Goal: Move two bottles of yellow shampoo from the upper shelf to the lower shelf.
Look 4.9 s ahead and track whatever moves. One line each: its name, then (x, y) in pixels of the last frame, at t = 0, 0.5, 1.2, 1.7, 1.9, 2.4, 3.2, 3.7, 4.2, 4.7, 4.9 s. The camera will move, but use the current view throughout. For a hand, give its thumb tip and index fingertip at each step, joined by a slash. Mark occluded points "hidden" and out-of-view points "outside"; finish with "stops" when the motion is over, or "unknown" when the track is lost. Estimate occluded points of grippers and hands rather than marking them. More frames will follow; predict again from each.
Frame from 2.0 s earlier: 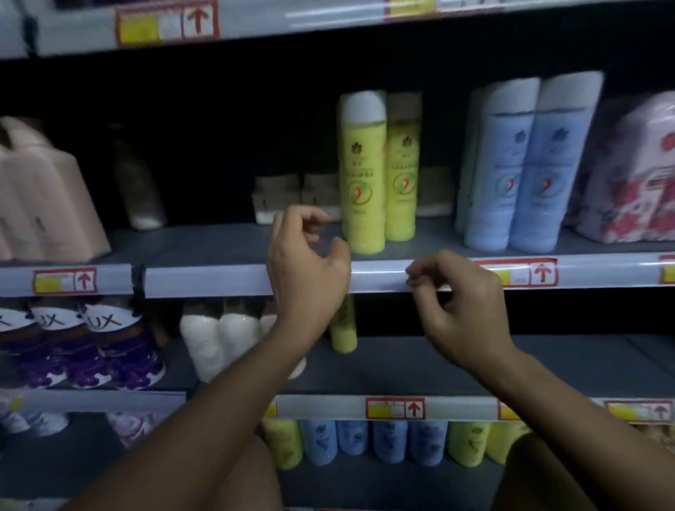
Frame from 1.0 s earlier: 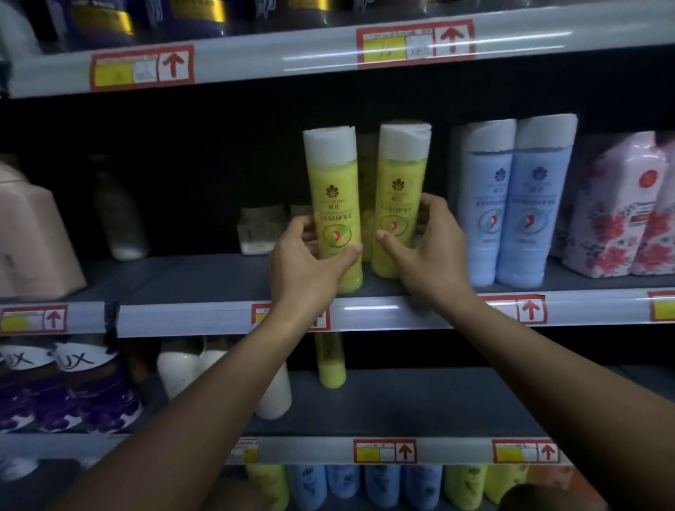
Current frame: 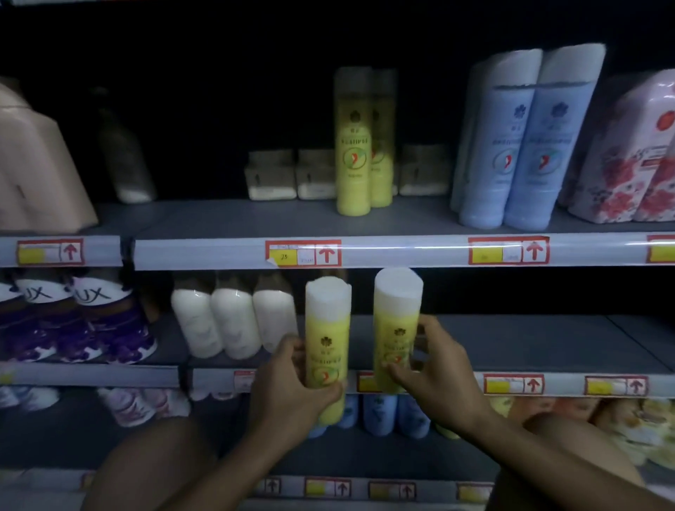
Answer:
yellow shampoo bottle: (327, 348) (335, 310) (336, 306) (335, 304) (334, 299) (335, 297) (334, 297) (335, 301) (345, 296) stops
yellow shampoo bottle: (397, 329) (381, 309) (376, 303) (371, 298) stops
left hand: (343, 387)/(318, 356) (352, 332)/(326, 311) (351, 338)/(328, 313) (348, 333)/(325, 314) (349, 330)/(324, 313) (351, 326)/(324, 313) (352, 326)/(323, 314) (349, 327)/(317, 309) (323, 298)/(310, 282) (353, 184)/(331, 158) (375, 167)/(328, 149)
right hand: (385, 361)/(398, 326) (372, 323)/(390, 303) (369, 331)/(387, 309) (365, 320)/(377, 311) (363, 315)/(375, 317) (361, 312)/(370, 312) (359, 313)/(371, 316) (370, 322)/(385, 307) (392, 314)/(386, 306) (397, 184)/(402, 165) (380, 163)/(402, 154)

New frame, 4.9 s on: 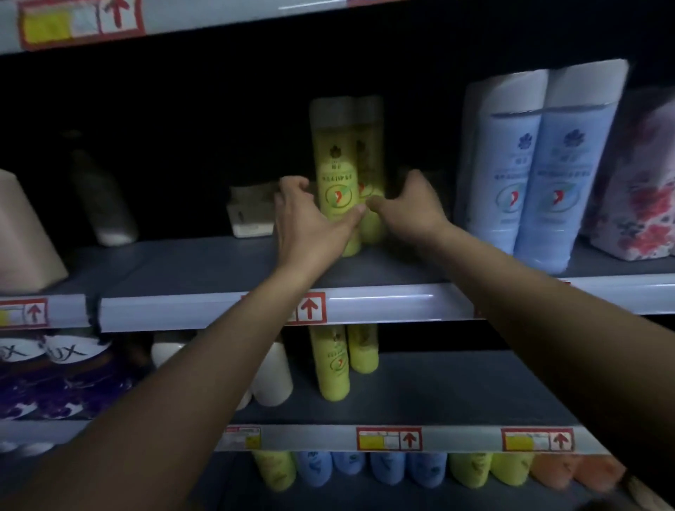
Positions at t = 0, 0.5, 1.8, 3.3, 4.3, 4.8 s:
yellow shampoo bottle: (336, 177) (336, 177) (372, 357) (368, 353) (363, 344) (363, 344)
yellow shampoo bottle: (370, 169) (377, 171) (427, 358) (408, 352) (401, 345) (400, 347)
left hand: (362, 205)/(310, 186) (360, 205)/(320, 190) (396, 410)/(352, 367) (383, 386)/(372, 412) (376, 369)/(373, 401) (376, 369)/(374, 401)
right hand: (369, 197)/(395, 185) (362, 193)/(388, 187) (411, 427)/(436, 370) (399, 389)/(419, 354) (391, 373)/(414, 348) (390, 376)/(412, 349)

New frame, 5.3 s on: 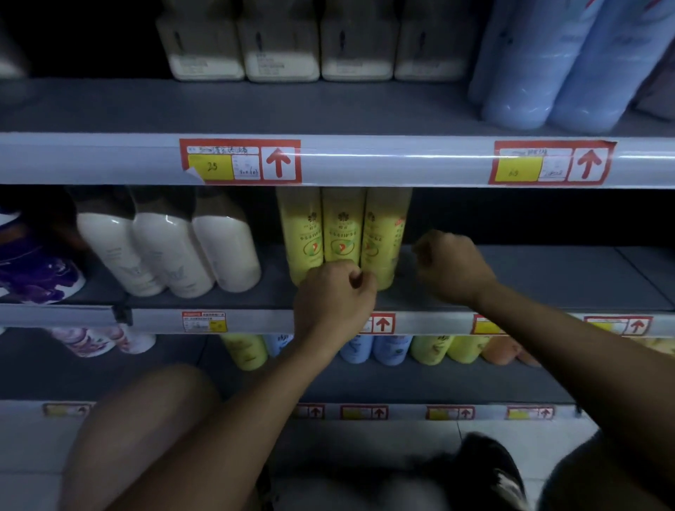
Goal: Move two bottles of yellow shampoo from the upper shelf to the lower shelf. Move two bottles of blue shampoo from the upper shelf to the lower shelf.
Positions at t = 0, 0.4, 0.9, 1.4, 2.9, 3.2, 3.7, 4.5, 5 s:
blue shampoo bottle: (536, 58) (536, 58) (536, 58) (536, 58) (536, 58) (536, 58) outside outside outside
blue shampoo bottle: (609, 61) (609, 61) (609, 61) (609, 61) (609, 61) (609, 61) outside outside outside
left hand: (366, 270)/(348, 302) (416, 252)/(408, 273) (478, 256)/(477, 265) (496, 262)/(496, 269) (602, 196)/(593, 210) (624, 50)/(620, 69) (611, 21)/outside outside outside
right hand: (419, 266)/(416, 255) (415, 272)/(433, 277) (505, 284)/(493, 274) (527, 268)/(512, 259) (643, 224)/(642, 227) outside (639, 27)/outside outside outside

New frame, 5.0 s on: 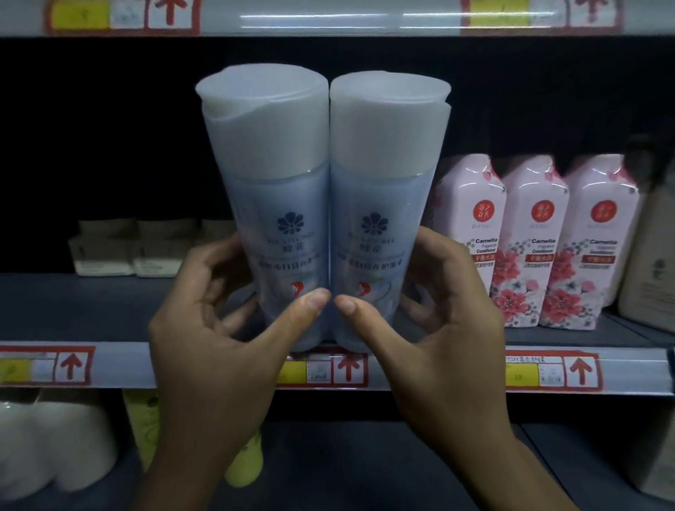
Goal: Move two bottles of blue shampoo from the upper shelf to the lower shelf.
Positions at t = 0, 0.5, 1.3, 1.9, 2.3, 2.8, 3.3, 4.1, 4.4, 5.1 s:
blue shampoo bottle: (280, 211) (290, 288) (307, 421) (321, 472) (325, 460) (331, 434) (332, 428) (328, 409) (324, 399) (324, 402)
blue shampoo bottle: (380, 213) (389, 286) (384, 419) (382, 472) (380, 459) (378, 436) (379, 432) (368, 411) (361, 402) (361, 402)
left hand: (325, 295)/(263, 239) (325, 372)/(267, 302) (341, 477)/(298, 425) outside/(309, 465) (350, 495)/(313, 451) (349, 454)/(321, 420) (347, 484)/(317, 433) (337, 445)/(313, 418) (332, 431)/(311, 419) (331, 433)/(306, 411)
right hand: (351, 299)/(398, 232) (352, 368)/(403, 287) (367, 499)/(400, 409) outside/(394, 470) (365, 500)/(389, 442) (366, 461)/(389, 415) (364, 495)/(393, 440) (363, 452)/(382, 424) (349, 440)/(374, 428) (355, 436)/(378, 418)

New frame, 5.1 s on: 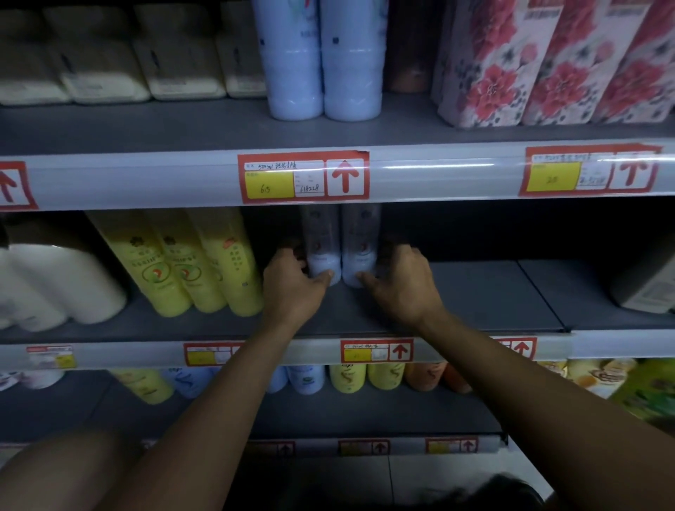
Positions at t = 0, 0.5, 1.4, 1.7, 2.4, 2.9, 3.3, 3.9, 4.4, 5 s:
blue shampoo bottle: (289, 55) (289, 55) (289, 55) (289, 55) (289, 55) outside outside outside hidden (293, 154)
blue shampoo bottle: (353, 55) (353, 55) (353, 55) (353, 55) (353, 55) outside outside outside outside (402, 150)
left hand: (330, 273)/(304, 255) (334, 261)/(323, 245) (341, 193)/(352, 193) (321, 118)/(328, 119) (292, 20)/outside (331, 27)/(263, 1) (303, 46)/outside (304, 8)/outside (319, 36)/outside (333, 250)/(296, 181)
right hand: (354, 274)/(377, 259) (364, 266)/(373, 251) (357, 209)/(355, 196) (357, 128)/(362, 104) (337, 31)/outside (336, 37)/outside (334, 42)/outside (328, 6)/outside (342, 33)/outside (345, 269)/(398, 160)

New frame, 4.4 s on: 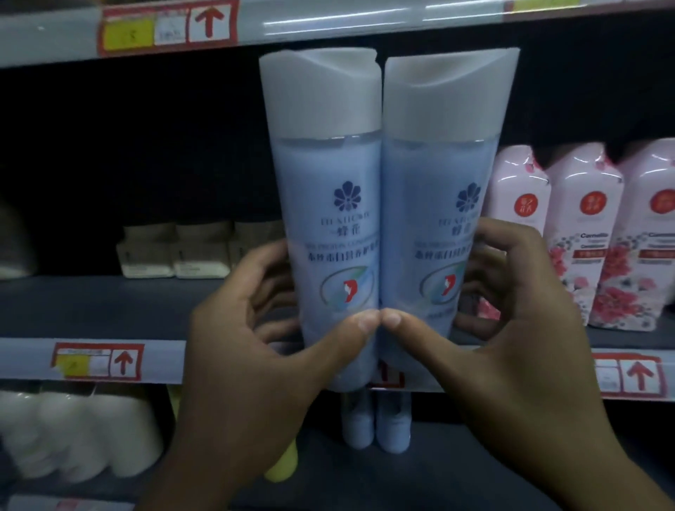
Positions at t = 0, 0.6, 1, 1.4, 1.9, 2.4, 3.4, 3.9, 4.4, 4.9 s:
blue shampoo bottle: (329, 219) (348, 389) (350, 438) (346, 478) (338, 451) (337, 439) (345, 428) (345, 425) (348, 424) (351, 425)
blue shampoo bottle: (438, 216) (425, 393) (424, 447) (411, 478) (390, 452) (384, 438) (389, 429) (389, 427) (391, 426) (395, 425)
left hand: (374, 328)/(325, 252) (377, 451)/(347, 382) (378, 505)/(342, 432) outside/(341, 467) (362, 481)/(331, 433) (359, 470)/(329, 419) (358, 470)/(331, 428) (362, 458)/(328, 425) (367, 457)/(331, 425) (371, 456)/(332, 425)
right hand: (389, 330)/(448, 233) (388, 475)/(428, 376) outside/(431, 430) outside/(413, 467) (366, 486)/(401, 420) (358, 475)/(398, 412) (377, 469)/(406, 429) (378, 470)/(406, 429) (381, 471)/(409, 429) (384, 470)/(412, 428)

